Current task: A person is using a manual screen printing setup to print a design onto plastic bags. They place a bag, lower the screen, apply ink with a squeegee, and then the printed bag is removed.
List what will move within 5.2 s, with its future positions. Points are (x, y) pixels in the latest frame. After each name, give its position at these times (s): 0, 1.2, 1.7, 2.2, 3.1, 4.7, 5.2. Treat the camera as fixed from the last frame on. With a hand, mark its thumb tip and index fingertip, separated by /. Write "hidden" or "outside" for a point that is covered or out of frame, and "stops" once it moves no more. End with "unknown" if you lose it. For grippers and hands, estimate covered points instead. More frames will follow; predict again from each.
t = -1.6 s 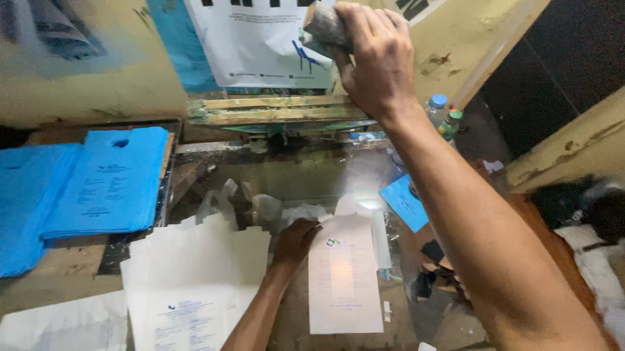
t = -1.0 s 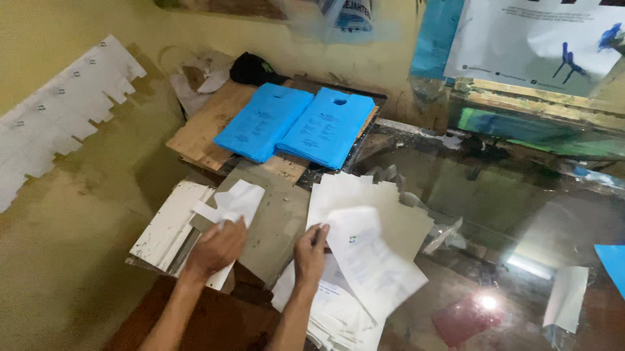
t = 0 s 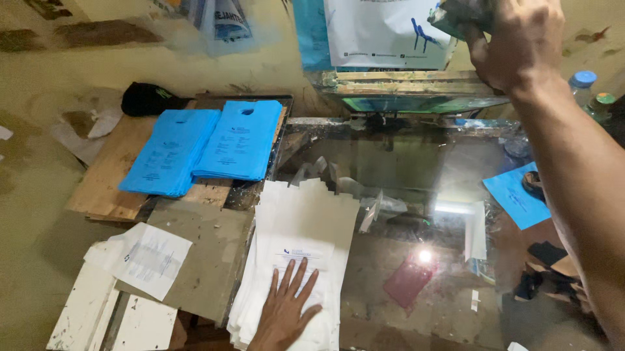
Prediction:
ink-stained squeegee: (461, 16) hidden hidden (452, 16) (441, 135) (469, 25) (451, 5)
wooden screen printing frame: (415, 91) hidden hidden (398, 85) (398, 180) (397, 100) (393, 85)
white plastic bag: (298, 263) (443, 239) (443, 237) (437, 237) (437, 237) (441, 238) (379, 229)
left hand: (322, 311)/(318, 276) (408, 261)/(414, 228) (411, 261)/(413, 228) (405, 222)/(406, 198) (361, 242)/(350, 254) (420, 203)/(415, 175) (333, 211)/(337, 209)

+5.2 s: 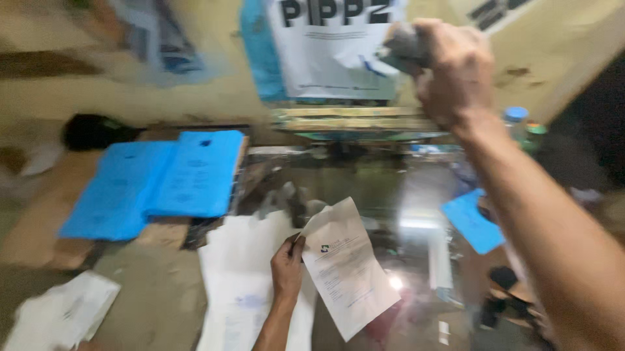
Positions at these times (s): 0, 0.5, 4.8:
ink-stained squeegee: (405, 49) (425, 61) (393, 182)
wooden screen printing frame: (353, 123) (383, 131) (370, 219)
white plastic bag: (347, 268) (98, 326) (155, 284)
left hand: (303, 245)/(307, 242) (199, 304)/(177, 286) (343, 298)/(342, 288)
right hand: (419, 76)/(416, 36) (435, 75)/(442, 51) (402, 193)/(392, 176)

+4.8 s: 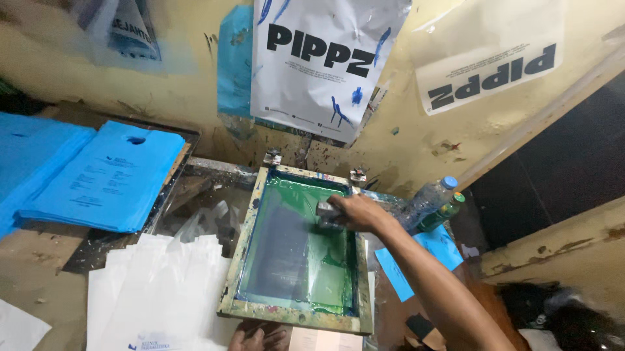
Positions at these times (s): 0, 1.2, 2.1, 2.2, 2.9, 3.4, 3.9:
ink-stained squeegee: (332, 214) (325, 287) (336, 247) (364, 221) (398, 101) (389, 106) (398, 110)
wooden screen printing frame: (301, 249) (297, 237) (302, 238) (307, 228) (335, 153) (323, 156) (341, 162)
white plastic bag: (327, 340) (327, 340) (327, 340) (327, 340) (337, 314) (319, 309) (10, 340)
left hand: (261, 335)/(260, 322) (256, 318)/(260, 318) (256, 315)/(265, 324) (249, 292)/(270, 300) (312, 270)/(310, 267) (298, 267)/(301, 265) outside
right hand: (339, 227)/(332, 209) (339, 300)/(334, 282) (342, 262)/(341, 238) (376, 247)/(374, 218) (401, 133)/(409, 98) (394, 135)/(402, 103) (408, 141)/(414, 105)

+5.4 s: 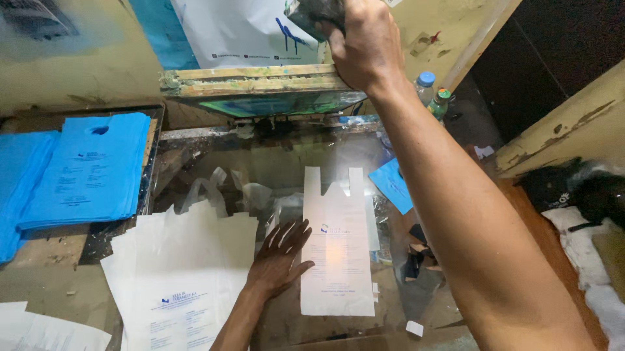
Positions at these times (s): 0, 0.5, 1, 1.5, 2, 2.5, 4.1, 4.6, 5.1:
ink-stained squeegee: (314, 14) (317, 20) (319, 27) (338, 145) (319, 206) (321, 231) hidden (332, 33) (315, 29)
wooden screen printing frame: (262, 90) (265, 89) (267, 89) (290, 187) (288, 186) (288, 188) hidden (293, 107) (270, 98)
white plastic bag: (337, 249) (338, 248) (338, 248) (63, 295) stops
white plastic bag: (184, 297) (184, 297) (184, 297) (184, 297) (184, 297) (184, 297) (184, 297) (190, 330) (334, 253)
left hand: (313, 270)/(311, 235) (313, 269)/(312, 236) (309, 260)/(304, 227) (257, 256)/(266, 253) (266, 270)/(273, 274) (267, 270)/(276, 275) outside (186, 329)/(184, 292) (365, 276)/(349, 238)

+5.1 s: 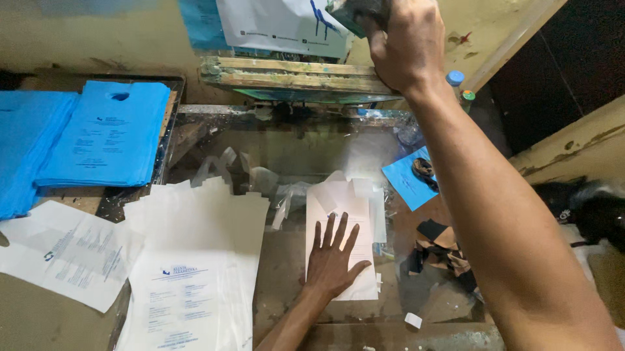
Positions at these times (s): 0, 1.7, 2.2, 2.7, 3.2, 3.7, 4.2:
ink-stained squeegee: (356, 14) hidden hidden hidden (354, 134) (333, 207) (334, 208)
wooden screen printing frame: (301, 80) hidden hidden hidden (302, 170) stops
white plastic bag: (341, 242) (349, 232) (348, 232) (338, 254) stops
left hand: (370, 267)/(359, 229) (318, 253)/(318, 223) (317, 253)/(316, 222) (303, 240)/(311, 211) (278, 240)/(286, 248) (278, 248)/(281, 254) (279, 249)/(284, 257)

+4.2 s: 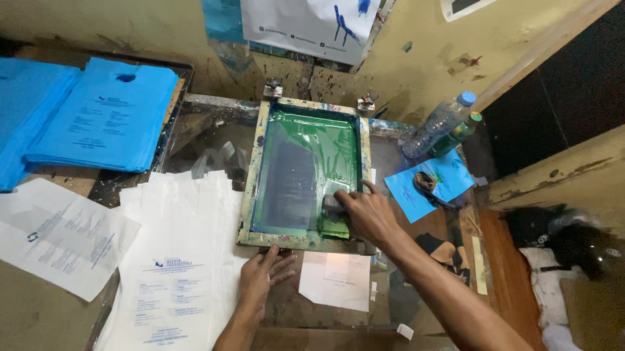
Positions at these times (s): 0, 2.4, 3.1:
ink-stained squeegee: (335, 214) (390, 15) (392, 9)
wooden screen printing frame: (309, 175) (349, 78) (326, 79)
white plastic bag: (176, 271) (186, 276) (181, 259)
left hand: (277, 251)/(280, 260) (189, 302)/(179, 260) (206, 287)/(213, 261)
right hand: (348, 217)/(342, 201) (409, 26)/outside (395, 38)/outside

